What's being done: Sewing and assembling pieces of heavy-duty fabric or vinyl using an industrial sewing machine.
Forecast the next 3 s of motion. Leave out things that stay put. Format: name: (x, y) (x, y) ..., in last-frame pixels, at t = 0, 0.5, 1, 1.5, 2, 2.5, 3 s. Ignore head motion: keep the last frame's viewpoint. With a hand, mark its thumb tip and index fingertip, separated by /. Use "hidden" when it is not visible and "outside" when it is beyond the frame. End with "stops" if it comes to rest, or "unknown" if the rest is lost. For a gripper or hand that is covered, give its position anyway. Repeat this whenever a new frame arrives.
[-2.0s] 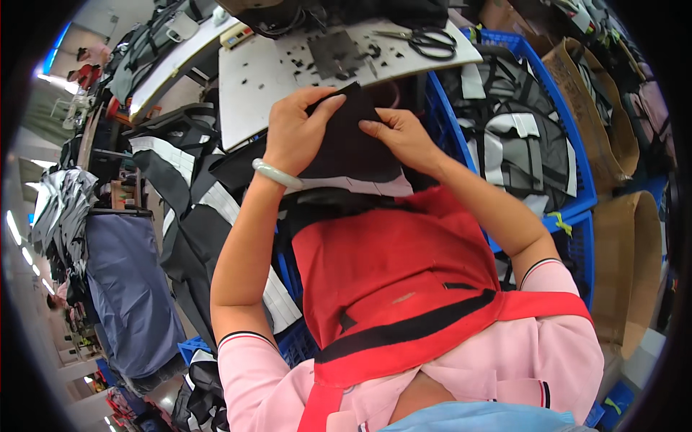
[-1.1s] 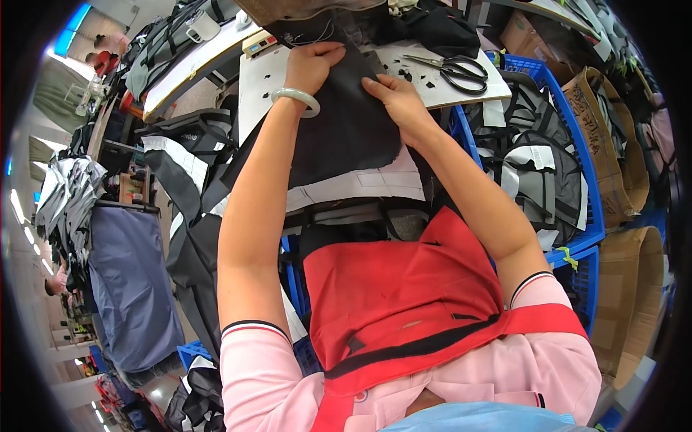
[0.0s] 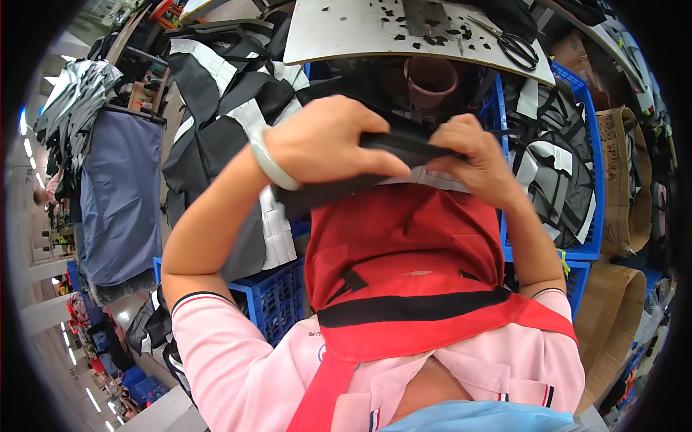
black fabric panel with white strip: (384, 160) (407, 155) (435, 98) (433, 72) (439, 57) (453, 70) (547, 244)
left hand: (386, 162)/(365, 146) (445, 88)/(427, 78) (432, 36)/(430, 39) (427, 4)/(429, 8) outside outside (453, 144)/(460, 140)
right hand: (437, 169)/(436, 158) (448, 119)/(441, 103) (456, 43)/(452, 43) (446, 13)/(441, 13) (446, 1)/(442, 3) outside (622, 257)/(611, 264)

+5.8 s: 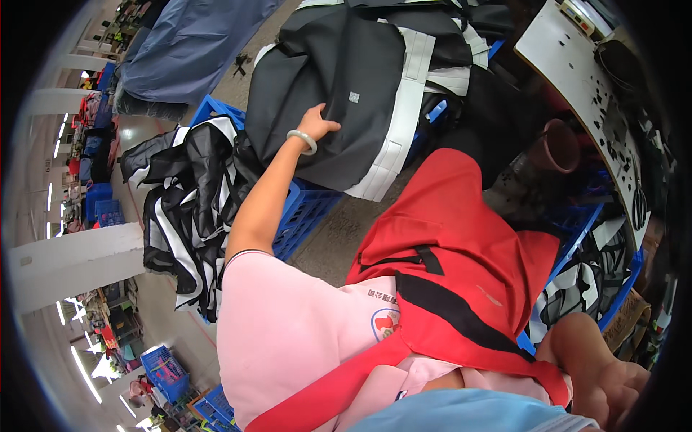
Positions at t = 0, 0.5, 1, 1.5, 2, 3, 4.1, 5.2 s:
black fabric panel with white strip: (341, 97) (336, 123) (353, 147) (377, 158) (387, 137) (421, 168) (468, 216) (562, 143)
left hand: (337, 127)/(324, 106) (362, 209)/(365, 180) (381, 241)/(382, 230) (422, 290)/(409, 268) (530, 174)/(532, 170) (489, 103)/(489, 86) (554, 209)/(563, 205) (629, 111)/(627, 101)

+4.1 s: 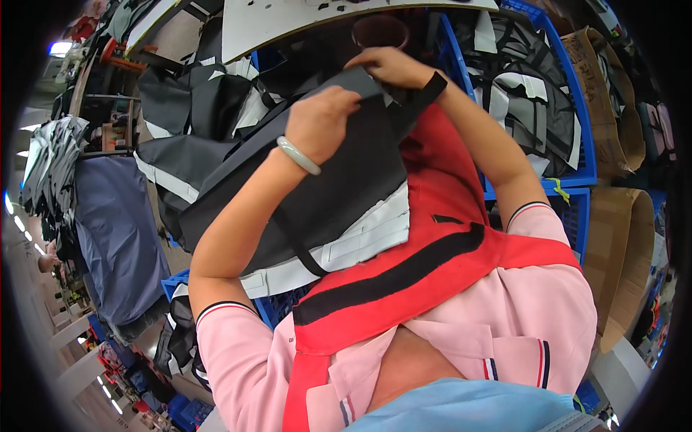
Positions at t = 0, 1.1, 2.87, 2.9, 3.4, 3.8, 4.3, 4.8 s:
black fabric panel with white strip: (319, 194) (314, 60) (354, 65) (356, 62) (360, 26) (361, 22) (361, 31) (468, 84)
left hand: (352, 109)/(354, 96) outside (327, 10)/(329, 13) (331, 4)/(333, 7) outside outside outside (340, 72)/(338, 62)
right hand: (366, 72)/(351, 69) outside (360, 13)/(354, 12) (362, 7)/(356, 6) outside outside outside (603, 86)/(600, 70)

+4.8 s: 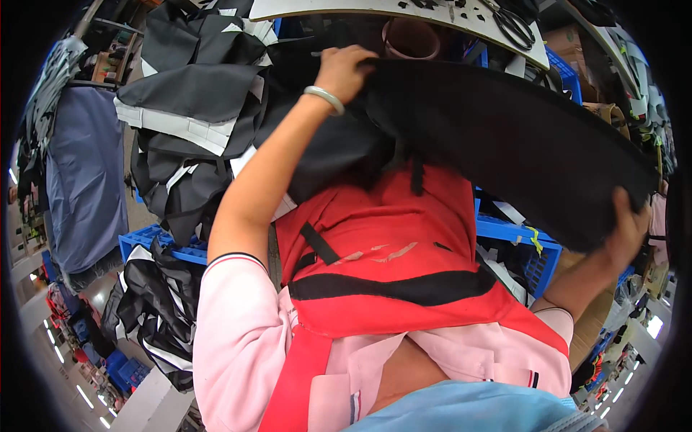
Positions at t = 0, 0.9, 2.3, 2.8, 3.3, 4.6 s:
black fabric panel with white strip: (503, 135) (472, 140) (473, 86) (471, 64) (465, 63) (440, 116)
black fabric panel with white strip: (330, 151) (350, 151) (353, 113) (345, 105) (343, 107) (340, 155)
left hand: (372, 69)/(373, 58) (474, 118)/(450, 113) outside outside outside (419, 42)/(423, 40)
right hand: (621, 188)/(623, 171) (525, 93)/(527, 64) (458, 0)/outside outside outside (485, 38)/(469, 14)

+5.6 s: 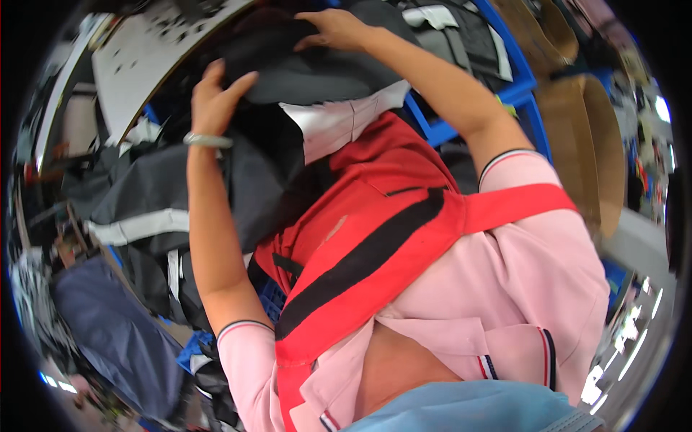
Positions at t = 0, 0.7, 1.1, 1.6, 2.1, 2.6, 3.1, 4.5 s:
black fabric panel with white strip: (319, 76) (508, 185) (491, 180) hidden hidden hidden hidden hidden
black fabric panel with white strip: (254, 184) (254, 184) (274, 166) (226, 184) (234, 131) (214, 67) (213, 41) (317, 132)
left hand: (249, 74)/(234, 56) (242, 115)/(228, 94) (253, 133)/(258, 139) (170, 142)/(181, 161) (216, 79)/(218, 79) outside outside (270, 61)/(277, 47)
right hand: (298, 47)/(296, 24) (501, 238)/(492, 223) (348, 88)/(337, 81) (272, 184)/(270, 172) (263, 68)/(262, 54) outside outside (317, 119)/(321, 106)

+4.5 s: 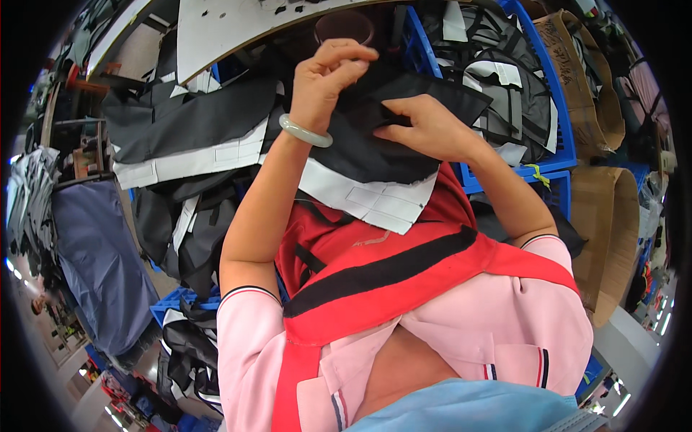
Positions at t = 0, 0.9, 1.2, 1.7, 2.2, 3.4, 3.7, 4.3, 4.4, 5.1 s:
black fabric panel with white strip: (378, 146) (444, 123) (477, 133) (406, 107) (392, 142) (440, 155) (418, 131) (398, 84) (396, 58) (386, 51)
black fabric panel with white strip: (195, 130) (195, 130) (194, 158) (205, 160) (218, 162) (225, 140) (209, 143) (187, 77) (179, 54) (242, 15)
left hand: (359, 67)/(370, 57) (275, 46)/(274, 35) (311, 75)/(303, 84) (287, 108)/(293, 113) (335, 212)/(339, 207) (326, 104)/(335, 97) (317, 105)/(327, 95) (291, 2)/(289, 0) outside outside
right hand: (382, 134)/(388, 124) (603, 120)/(601, 101) (619, 130)/(615, 118) (387, 73)/(366, 48) (407, 90)/(399, 96) (468, 214)/(456, 193) (328, 85)/(317, 78) (342, 7)/(344, 3) outside outside

